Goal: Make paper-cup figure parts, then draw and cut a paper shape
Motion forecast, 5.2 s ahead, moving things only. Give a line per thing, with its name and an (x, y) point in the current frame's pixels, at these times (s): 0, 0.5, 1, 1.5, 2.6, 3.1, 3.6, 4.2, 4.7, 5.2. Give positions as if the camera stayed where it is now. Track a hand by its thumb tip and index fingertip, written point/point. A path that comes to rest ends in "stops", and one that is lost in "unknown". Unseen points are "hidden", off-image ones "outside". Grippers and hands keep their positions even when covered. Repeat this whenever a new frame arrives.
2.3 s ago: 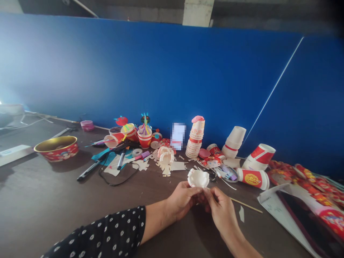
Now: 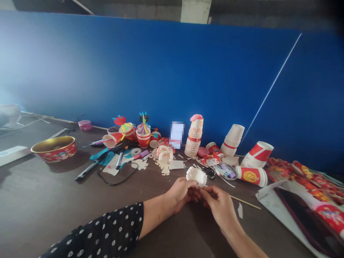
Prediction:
right hand: (201, 188)/(200, 194) (200, 188)/(200, 193) (201, 189)/(202, 198) (201, 189)/(203, 197) (200, 189)/(200, 195) (200, 188)/(200, 192) (200, 188)/(199, 192) (203, 189)/(201, 187) stops

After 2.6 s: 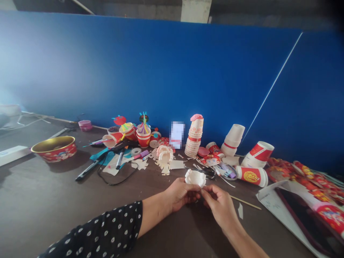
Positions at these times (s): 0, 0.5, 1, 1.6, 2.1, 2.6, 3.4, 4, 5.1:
left hand: (202, 188)/(201, 185) (203, 190)/(200, 187) (201, 189)/(201, 185) (202, 187)/(200, 184) (202, 186)/(200, 184) (201, 187)/(200, 184) (199, 185)/(197, 183) (198, 182)/(196, 181) (196, 181)/(195, 179)
right hand: (200, 189)/(200, 195) (200, 188)/(200, 192) (201, 188)/(200, 192) (203, 189)/(201, 187) (202, 190)/(201, 188) (203, 189)/(201, 189) stops

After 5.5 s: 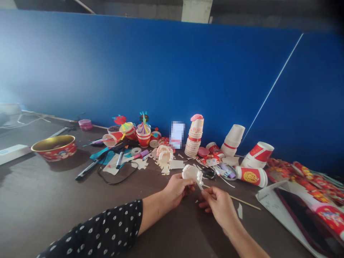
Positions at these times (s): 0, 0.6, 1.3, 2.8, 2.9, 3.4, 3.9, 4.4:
left hand: (197, 181)/(195, 179) (201, 186)/(199, 183) (201, 186)/(199, 185) (197, 187)/(195, 183) (198, 187)/(195, 182) (201, 189)/(199, 185) (202, 189)/(200, 185) (200, 187)/(198, 185)
right hand: (201, 190)/(202, 195) (201, 189)/(205, 201) (200, 188)/(205, 202) (197, 192)/(198, 197) (197, 192)/(197, 196) (198, 192)/(200, 199) stops

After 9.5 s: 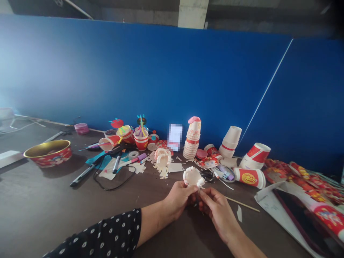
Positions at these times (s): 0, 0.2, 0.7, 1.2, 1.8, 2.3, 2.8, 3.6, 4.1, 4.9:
white cut paper cup with curled strips: (193, 178) (192, 177) (193, 178) (196, 176) (196, 176) (189, 172) (189, 172) (190, 172) stops
left hand: (200, 189)/(196, 193) (198, 188)/(194, 192) (200, 190)/(195, 193) (203, 189)/(199, 193) (202, 188)/(197, 193) (197, 181)/(195, 187) (198, 183)/(194, 186) (198, 184)/(194, 190) stops
right hand: (199, 191)/(199, 197) (198, 192)/(197, 194) (198, 190)/(197, 199) (200, 189)/(198, 196) (199, 190)/(196, 198) (196, 197)/(197, 195) (194, 196)/(196, 198) stops

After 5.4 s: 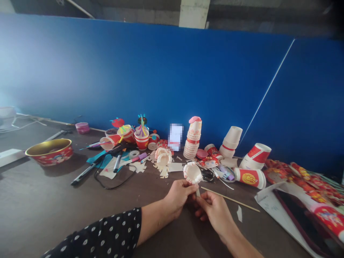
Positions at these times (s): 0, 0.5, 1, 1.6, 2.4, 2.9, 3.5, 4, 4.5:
white cut paper cup with curled strips: (193, 173) (193, 173) (193, 174) (195, 173) (196, 174) (193, 172) (194, 176) (197, 177) (194, 181)
left hand: (200, 185)/(196, 190) (201, 185)/(196, 191) (202, 186)/(197, 192) (203, 197)/(204, 193) (207, 196)/(205, 196) (202, 192)/(199, 190) (202, 192)/(199, 192) (206, 196)/(203, 196) (205, 190)/(201, 196)
right hand: (194, 194)/(197, 202) (195, 194)/(198, 203) (197, 191)/(200, 204) (200, 190)/(204, 204) (200, 189)/(201, 204) (199, 191)/(199, 195) (200, 192)/(201, 200) (201, 190)/(202, 200) (202, 188)/(200, 200)

